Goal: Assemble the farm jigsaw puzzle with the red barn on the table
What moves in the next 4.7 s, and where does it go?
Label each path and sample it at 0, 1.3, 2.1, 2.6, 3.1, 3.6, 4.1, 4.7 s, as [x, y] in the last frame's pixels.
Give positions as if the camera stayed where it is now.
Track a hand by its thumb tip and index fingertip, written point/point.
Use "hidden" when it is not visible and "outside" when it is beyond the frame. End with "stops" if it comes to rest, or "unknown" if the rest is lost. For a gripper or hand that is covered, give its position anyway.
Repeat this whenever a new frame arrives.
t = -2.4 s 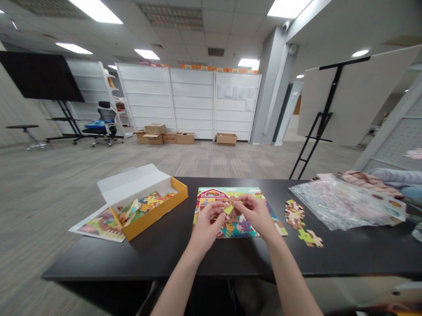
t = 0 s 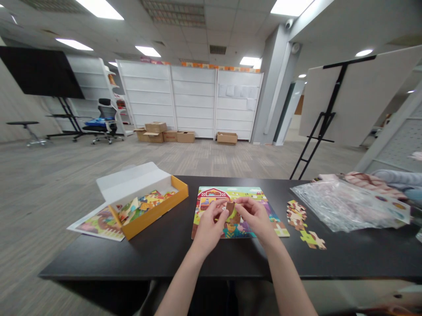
green and brown puzzle piece: [231, 211] [233, 206] [232, 206] [232, 205] [234, 204] [252, 197] [264, 193] [234, 212]
right hand: [235, 204]/[235, 205] [240, 204]/[240, 202] [240, 204]/[241, 201] [241, 203]/[238, 196] [243, 203]/[240, 195] [256, 198]/[259, 192] [268, 197]/[273, 191] [241, 214]/[239, 204]

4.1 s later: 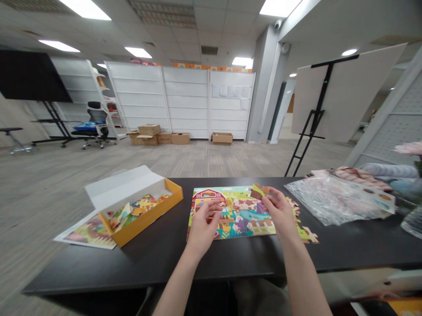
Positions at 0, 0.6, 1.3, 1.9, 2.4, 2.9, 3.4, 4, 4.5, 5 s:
green and brown puzzle piece: [258, 192] [228, 212] [217, 214] [226, 222] [234, 231] [230, 230] [224, 230] stops
left hand: [223, 212]/[221, 203] [224, 209]/[223, 208] [215, 207]/[212, 205] [224, 216]/[222, 216] [208, 219]/[212, 218] [208, 221]/[212, 220] [214, 226]/[218, 224] [224, 240]/[226, 224] [226, 236]/[224, 228] [226, 236]/[221, 230]
right hand: [261, 195]/[266, 189] [235, 214]/[233, 205] [217, 243]/[217, 242] [231, 231]/[229, 217] [242, 224]/[241, 215] [238, 228]/[237, 219] [231, 232]/[231, 223] [233, 233]/[230, 225] [236, 233]/[232, 227] [236, 238]/[229, 225]

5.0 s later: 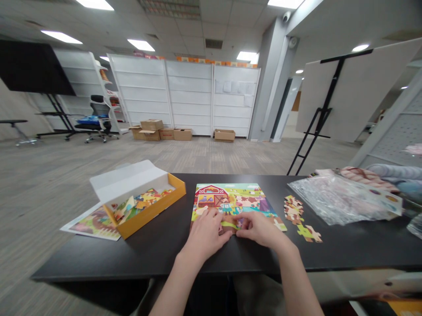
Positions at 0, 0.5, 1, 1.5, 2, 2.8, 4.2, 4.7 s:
lime green and cream puzzle piece: [309, 233] [309, 233] [307, 232] [306, 231] [282, 215] [240, 216] [237, 208] [237, 204]
left hand: [229, 232]/[224, 226] [230, 233]/[228, 222] [232, 232]/[230, 222] [232, 225]/[224, 224] [229, 217]/[227, 222] [238, 215]/[236, 204] [234, 217]/[229, 206] [230, 211]/[228, 203]
right hand: [239, 234]/[232, 222] [239, 235]/[233, 223] [290, 210]/[286, 210] [305, 234]/[310, 231] [285, 211]/[281, 207] [246, 223]/[243, 207] [244, 206]/[243, 205] [246, 204]/[245, 199]

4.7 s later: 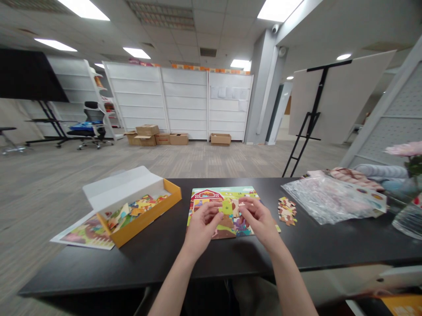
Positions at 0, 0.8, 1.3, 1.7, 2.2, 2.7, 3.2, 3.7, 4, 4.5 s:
lime green and cream puzzle piece: [230, 207] [232, 208] [251, 207] [245, 210] [238, 211] [236, 210] [236, 211] [244, 213] [242, 214] [240, 222]
left hand: [225, 214]/[222, 206] [226, 214]/[223, 209] [219, 215]/[220, 211] [224, 220]/[227, 216] [229, 217]/[229, 212] [227, 215]/[227, 212] [227, 217]/[228, 214] [218, 220]/[222, 218] [221, 220]/[226, 218] [223, 223]/[228, 222]
right hand: [239, 207]/[238, 202] [240, 210]/[241, 209] [257, 209]/[259, 209] [250, 210]/[252, 211] [246, 212]/[246, 212] [246, 211]/[245, 210] [245, 212]/[246, 212] [252, 212]/[251, 212] [250, 212]/[250, 213] [249, 219]/[248, 218]

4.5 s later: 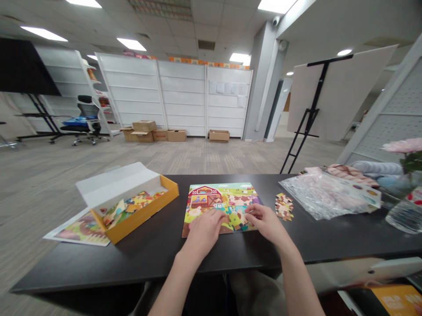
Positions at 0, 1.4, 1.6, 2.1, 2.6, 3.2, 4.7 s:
cow-patterned puzzle piece: [284, 207] [259, 206] [252, 205] [238, 205] stops
left hand: [220, 219]/[225, 218] [235, 227]/[237, 226] [232, 222]/[231, 225] [224, 218]/[223, 221] [233, 223]/[231, 216] [236, 227]/[233, 214] [232, 221]/[231, 217]
right hand: [246, 215]/[245, 214] [266, 207]/[264, 206] [257, 205]/[257, 205] [245, 209]/[243, 209] [243, 211]/[241, 213] [240, 214]/[238, 214] [248, 209]/[244, 206]

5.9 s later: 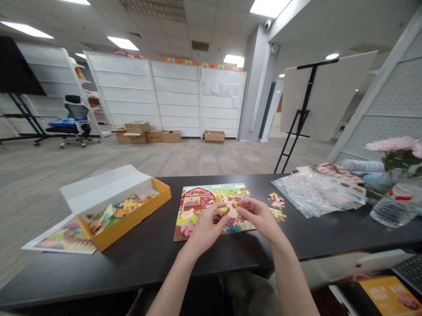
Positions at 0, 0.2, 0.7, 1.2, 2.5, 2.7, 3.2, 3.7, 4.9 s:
cream and brown spotted puzzle piece: [231, 209] [232, 209] [234, 211] [238, 209] [244, 202] stops
brown and cream puzzle piece: [276, 199] [276, 199] [276, 199] [276, 199] [276, 199] [276, 199] [276, 199] [276, 199] [253, 193]
left hand: [231, 215]/[230, 207] [228, 213]/[225, 205] [229, 215]/[229, 209] [228, 212]/[229, 207] [240, 235]/[244, 230] [240, 235]/[244, 231] [239, 235]/[243, 230] stops
right hand: [238, 209]/[238, 206] [239, 205]/[237, 208] [240, 213]/[238, 205] [246, 210]/[244, 202] [261, 207]/[257, 203] [257, 208]/[255, 208] [286, 205]/[286, 204] [280, 201]/[280, 199] [253, 195]/[253, 191]

